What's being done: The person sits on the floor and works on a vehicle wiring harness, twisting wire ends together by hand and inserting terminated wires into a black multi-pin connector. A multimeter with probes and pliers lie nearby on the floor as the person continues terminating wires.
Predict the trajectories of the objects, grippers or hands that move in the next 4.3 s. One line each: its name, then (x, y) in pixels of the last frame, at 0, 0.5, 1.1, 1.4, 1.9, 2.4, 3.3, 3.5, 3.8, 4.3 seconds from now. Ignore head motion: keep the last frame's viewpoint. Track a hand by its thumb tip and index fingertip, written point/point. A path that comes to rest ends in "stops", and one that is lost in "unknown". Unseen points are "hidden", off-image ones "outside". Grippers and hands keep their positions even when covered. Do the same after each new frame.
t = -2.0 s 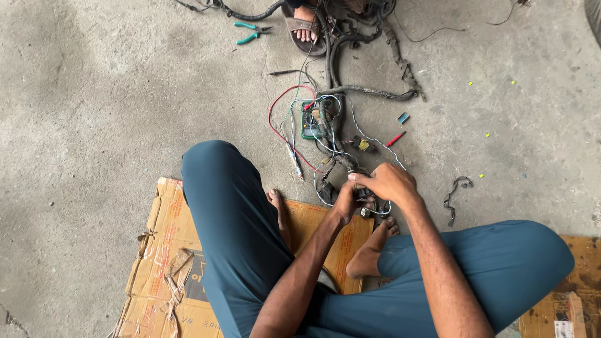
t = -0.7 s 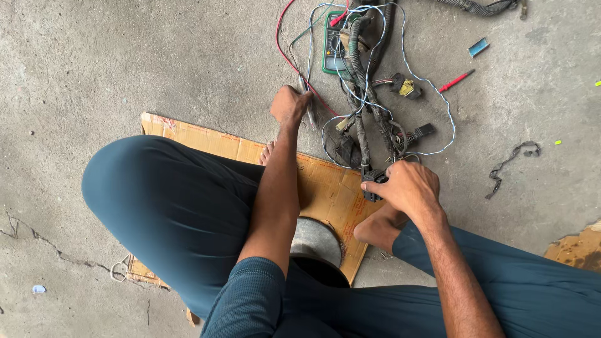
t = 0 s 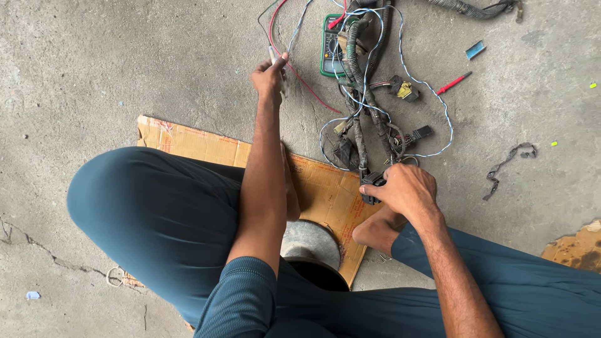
black multi-pin harness connector: (371, 186) (375, 181) (370, 181) (368, 188) (353, 219) (373, 200) (386, 199) (390, 196) (365, 210) (312, 238)
silver test light probe: (278, 71) (301, 57) (282, 59) (280, 57) (290, 72) stops
blue-white twisted wire with metal tip: (416, 156) (417, 146) (413, 146) (410, 157) (435, 218) (397, 239) (396, 206) (397, 202) (423, 219) (455, 264)
left hand: (289, 41)/(283, 51) (302, 29)/(292, 33) (280, 38)/(273, 44) (271, 51)/(284, 69) (337, 175)/(362, 183) (367, 169)/(383, 175) (380, 172)/(399, 178) (380, 169)/(396, 170) (393, 185)/(348, 159) (440, 269)/(436, 256)
right hand: (364, 191)/(392, 193) (366, 188)/(394, 189) (362, 191)/(391, 193) (360, 193)/(390, 194) (343, 212)/(376, 210) (404, 246)/(408, 224) (391, 209)/(397, 195) (398, 207)/(400, 193) (432, 219)/(433, 210) (462, 265)/(473, 261)

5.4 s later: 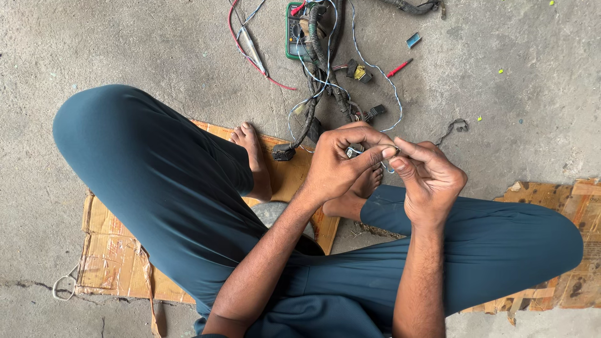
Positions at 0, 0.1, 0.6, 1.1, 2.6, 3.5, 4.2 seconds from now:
blue-white twisted wire with metal tip: (393, 152) (394, 152) (398, 158) (400, 160) (400, 152) (406, 168) (403, 169)
right hand: (394, 158)/(402, 140) (397, 158)/(404, 141) (400, 159)/(409, 146) (407, 155)/(415, 151) (417, 154)/(410, 144) (421, 156)/(401, 161) (409, 159)/(397, 155)

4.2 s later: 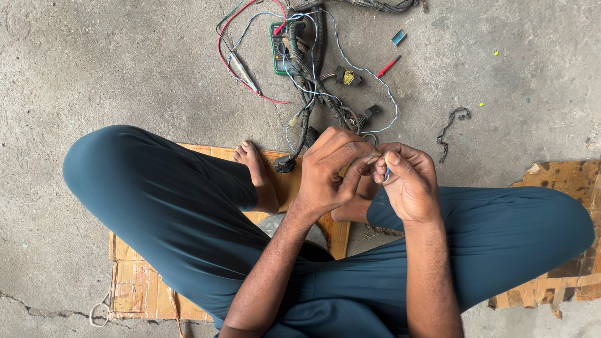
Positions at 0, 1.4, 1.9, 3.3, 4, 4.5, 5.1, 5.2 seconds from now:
black multi-pin harness connector: (284, 164) hidden (320, 172) (328, 137) (324, 132) stops
blue-white twisted wire with metal tip: (386, 166) (366, 149) (372, 146) (331, 128) (328, 121) (331, 125) (336, 120) (337, 118)
left hand: (364, 161)/(371, 150) (307, 142)/(275, 142) (325, 149)/(325, 159) (330, 128)/(339, 131) (321, 116)/(332, 118) (323, 115)/(334, 122) (329, 118)/(339, 126) (330, 118)/(339, 125)
right hand: (393, 155)/(381, 153) (370, 151)/(379, 145) (385, 142)/(397, 145) (334, 132)/(337, 128) (328, 125)/(330, 118) (333, 126)/(336, 121) (342, 122)/(342, 118) (343, 121)/(343, 117)

